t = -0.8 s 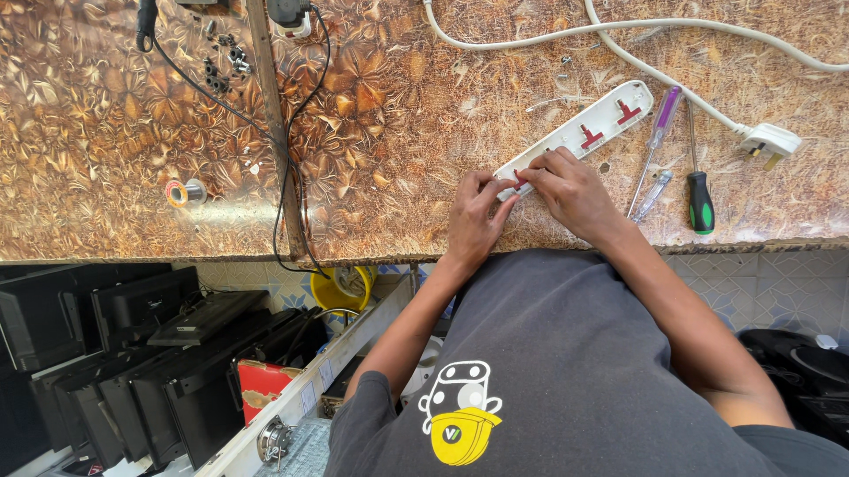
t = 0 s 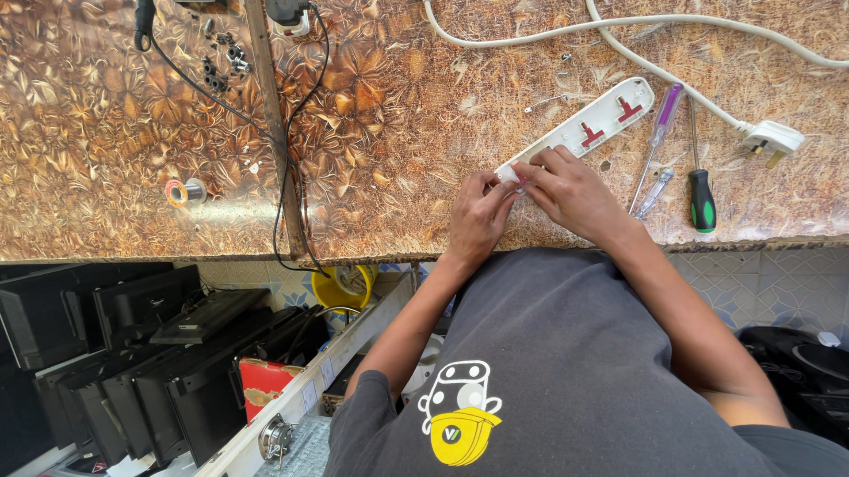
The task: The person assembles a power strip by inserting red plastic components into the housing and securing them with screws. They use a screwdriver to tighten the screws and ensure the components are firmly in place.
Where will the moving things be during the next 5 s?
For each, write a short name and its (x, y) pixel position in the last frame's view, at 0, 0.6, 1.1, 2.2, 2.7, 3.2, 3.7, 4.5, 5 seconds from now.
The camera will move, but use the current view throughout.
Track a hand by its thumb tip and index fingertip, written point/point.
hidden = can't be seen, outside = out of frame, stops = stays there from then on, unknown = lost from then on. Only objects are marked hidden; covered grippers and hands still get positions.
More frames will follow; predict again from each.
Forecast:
right hand: (525, 185)/(511, 164) (522, 187)/(511, 169) (524, 189)/(514, 174) (527, 177)/(521, 175) (536, 180)/(519, 177) (542, 186)/(536, 183) (534, 192)/(524, 185) (545, 192)/(532, 184) (546, 193)/(533, 185)

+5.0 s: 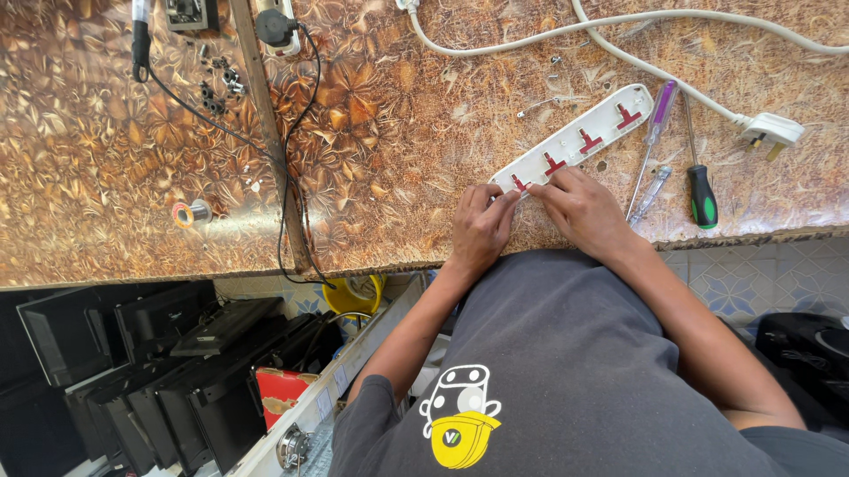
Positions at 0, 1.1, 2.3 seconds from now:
white power strip base with cord: (407, 3) outside outside
left hand: (515, 199)/(519, 194) outside (395, 28)/(425, 15)
right hand: (542, 196)/(529, 189) (619, 200)/(611, 190) (620, 202)/(613, 196)

